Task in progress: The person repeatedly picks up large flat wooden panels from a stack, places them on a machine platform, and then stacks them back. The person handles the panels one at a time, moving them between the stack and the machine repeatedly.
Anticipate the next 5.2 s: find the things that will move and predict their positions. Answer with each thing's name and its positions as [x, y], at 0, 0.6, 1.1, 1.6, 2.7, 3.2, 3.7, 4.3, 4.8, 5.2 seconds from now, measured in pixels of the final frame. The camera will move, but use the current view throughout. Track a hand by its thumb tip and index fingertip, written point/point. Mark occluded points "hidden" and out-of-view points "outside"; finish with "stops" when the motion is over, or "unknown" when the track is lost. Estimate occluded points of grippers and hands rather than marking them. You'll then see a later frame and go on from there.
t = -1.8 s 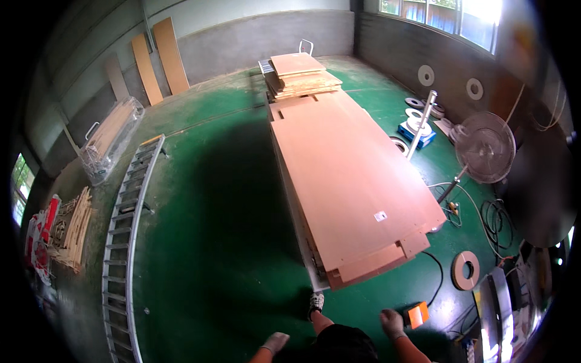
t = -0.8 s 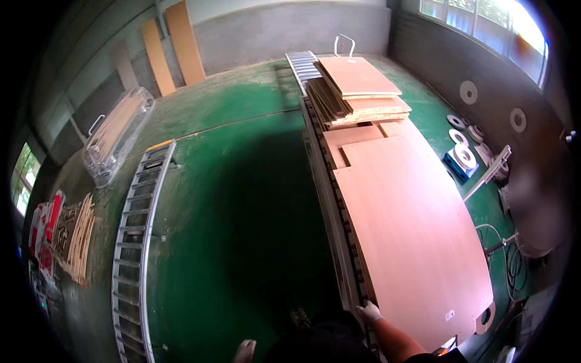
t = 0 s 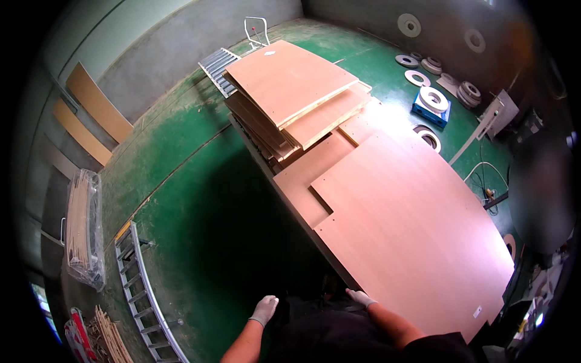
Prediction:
bunch of short wooden panels: [290, 82] [290, 82] [280, 86] [284, 86] [291, 87] [289, 84] [290, 80] [292, 83] [288, 88] [284, 100]
left hand: [276, 298]/[276, 297] [271, 218]/[272, 217] [228, 218]/[228, 224] [220, 204]/[222, 208] [258, 100]/[269, 108] [255, 93]/[266, 102] [257, 91]/[268, 101] [257, 92]/[269, 102] [258, 95]/[269, 104] [250, 118]/[263, 124]
right hand: [344, 289]/[351, 294] [331, 234]/[331, 237] [341, 141]/[328, 135] [331, 145]/[326, 141] [309, 142]/[315, 151] [305, 182]/[293, 179] [296, 196]/[292, 196] [298, 196]/[289, 202] [296, 237]/[295, 241] [317, 180]/[320, 182]

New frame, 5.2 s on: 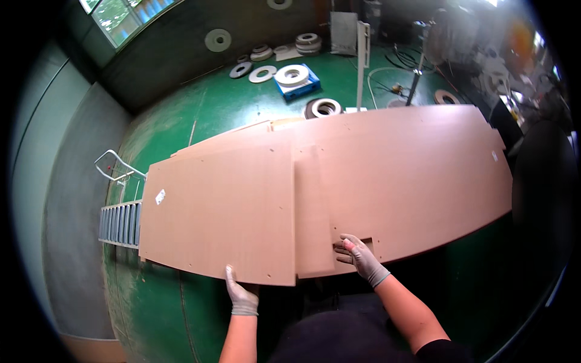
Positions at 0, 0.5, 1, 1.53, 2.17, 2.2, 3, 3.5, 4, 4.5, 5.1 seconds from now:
bunch of short wooden panels: [222, 213] [230, 183] [229, 183] [223, 181] [209, 201] [209, 203] [226, 217] [225, 221] [262, 215] [345, 214] [449, 203]
left hand: [226, 266]/[239, 256] [203, 265]/[216, 258] [199, 255]/[213, 248] [195, 247]/[210, 240] [177, 236]/[190, 225] [178, 238]/[189, 227] [164, 249]/[169, 247] [154, 245]/[161, 245] [181, 233]/[190, 237] [207, 242]/[218, 244] [309, 204]/[310, 211]
right hand: [346, 241]/[341, 238] [319, 227]/[313, 230] [311, 217]/[308, 222] [306, 219]/[303, 228] [297, 226]/[295, 236] [300, 228]/[297, 240] [379, 210]/[363, 216] [380, 214]/[366, 219] [416, 210]/[404, 213] [452, 212]/[444, 222] [518, 234]/[507, 232]

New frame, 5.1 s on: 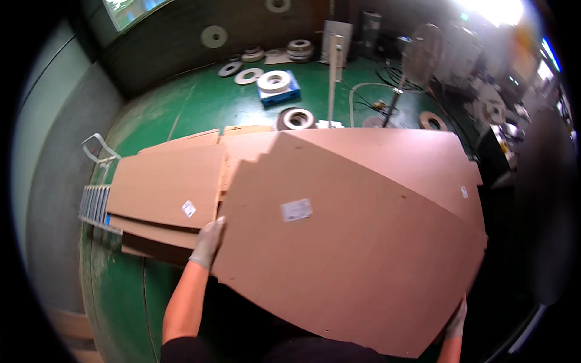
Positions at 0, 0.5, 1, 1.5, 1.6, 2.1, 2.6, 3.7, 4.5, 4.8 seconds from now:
bunch of short wooden panels: [350, 250] [348, 251] [373, 264] [444, 210] [455, 195] [439, 186] [423, 190] [396, 188] stops
long wooden panel with white label: [168, 186] [168, 186] [168, 186] [168, 186] [168, 186] [168, 186] [168, 186] [173, 206] [199, 238] [226, 238]
long wooden panel with blue sticker: [154, 233] [154, 233] [154, 233] [154, 233] [154, 233] [154, 233] [154, 233] [166, 250] [206, 289] [240, 298]
left hand: [218, 217]/[225, 223] [267, 224]/[262, 235] [264, 230]/[260, 233] [313, 246]/[291, 242] [331, 244]/[304, 240] [364, 227]/[334, 226] [341, 234]/[328, 234] [212, 260]/[218, 258] [222, 294]/[231, 288] [156, 278]/[154, 283]
right hand: [466, 292]/[455, 285] [453, 322]/[445, 319] [435, 326]/[423, 325] [483, 229]/[477, 234] [489, 209]/[483, 213] [440, 227]/[451, 213] [430, 237]/[439, 224] [343, 248]/[345, 238] [307, 253]/[303, 254] [371, 241]/[360, 241]

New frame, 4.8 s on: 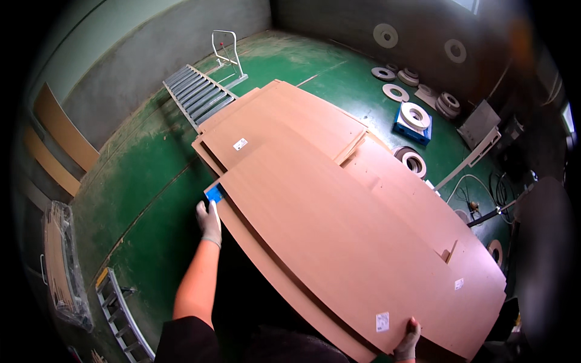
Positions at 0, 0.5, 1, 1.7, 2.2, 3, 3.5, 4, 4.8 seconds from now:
long wooden panel with white label: [331, 236] [350, 238] [346, 245] [379, 279] [445, 324] [482, 328] [484, 312] [491, 316] [493, 315]
long wooden panel with blue sticker: [286, 286] [290, 283] [298, 294] [330, 330] [408, 362] outside [471, 362] [480, 360] [480, 360]
left hand: [212, 200]/[202, 200] [241, 173]/[242, 177] [223, 187]/[228, 189] [239, 231]/[251, 226] [357, 257]/[368, 252] [405, 311]/[393, 299] [425, 322]/[407, 321] [464, 352]/[472, 339] [502, 310]/[504, 299]
right hand: [416, 319]/[408, 312] [420, 329]/[410, 327] [433, 326]/[421, 321] [417, 353]/[411, 349] outside outside/[484, 362] [476, 353]/[487, 347] outside unknown

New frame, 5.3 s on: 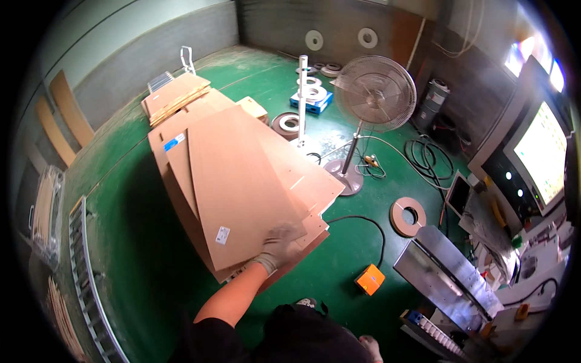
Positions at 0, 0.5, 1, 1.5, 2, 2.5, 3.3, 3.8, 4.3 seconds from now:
long wooden panel with white label: [238, 181] [249, 205] [258, 238] [295, 246] [402, 288] [420, 343] [443, 348] outside outside
left hand: [299, 246]/[294, 228] [221, 254]/[224, 259] [252, 291]/[260, 285] [294, 296]/[306, 289] [305, 260]/[316, 259] [378, 316]/[378, 321] [418, 298]/[407, 301] [445, 315]/[437, 324] [460, 329]/[452, 337]
right hand: [362, 338]/[361, 338] [369, 328]/[365, 328] [330, 304]/[326, 300] [385, 299]/[382, 298] outside outside outside outside outside

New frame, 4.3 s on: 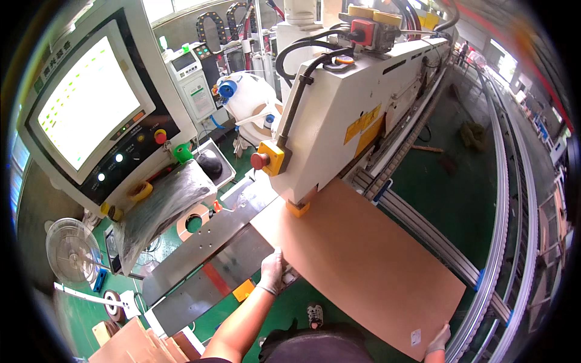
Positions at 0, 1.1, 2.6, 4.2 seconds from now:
long wooden panel with white label: [363, 259] [385, 236] stops
long wooden panel with blue sticker: outside outside outside [265, 361]
left hand: [280, 247]/[292, 255] [220, 334]/[211, 327] outside [242, 357]/[248, 362]
right hand: [447, 322]/[440, 317] [260, 315]/[253, 309] outside outside

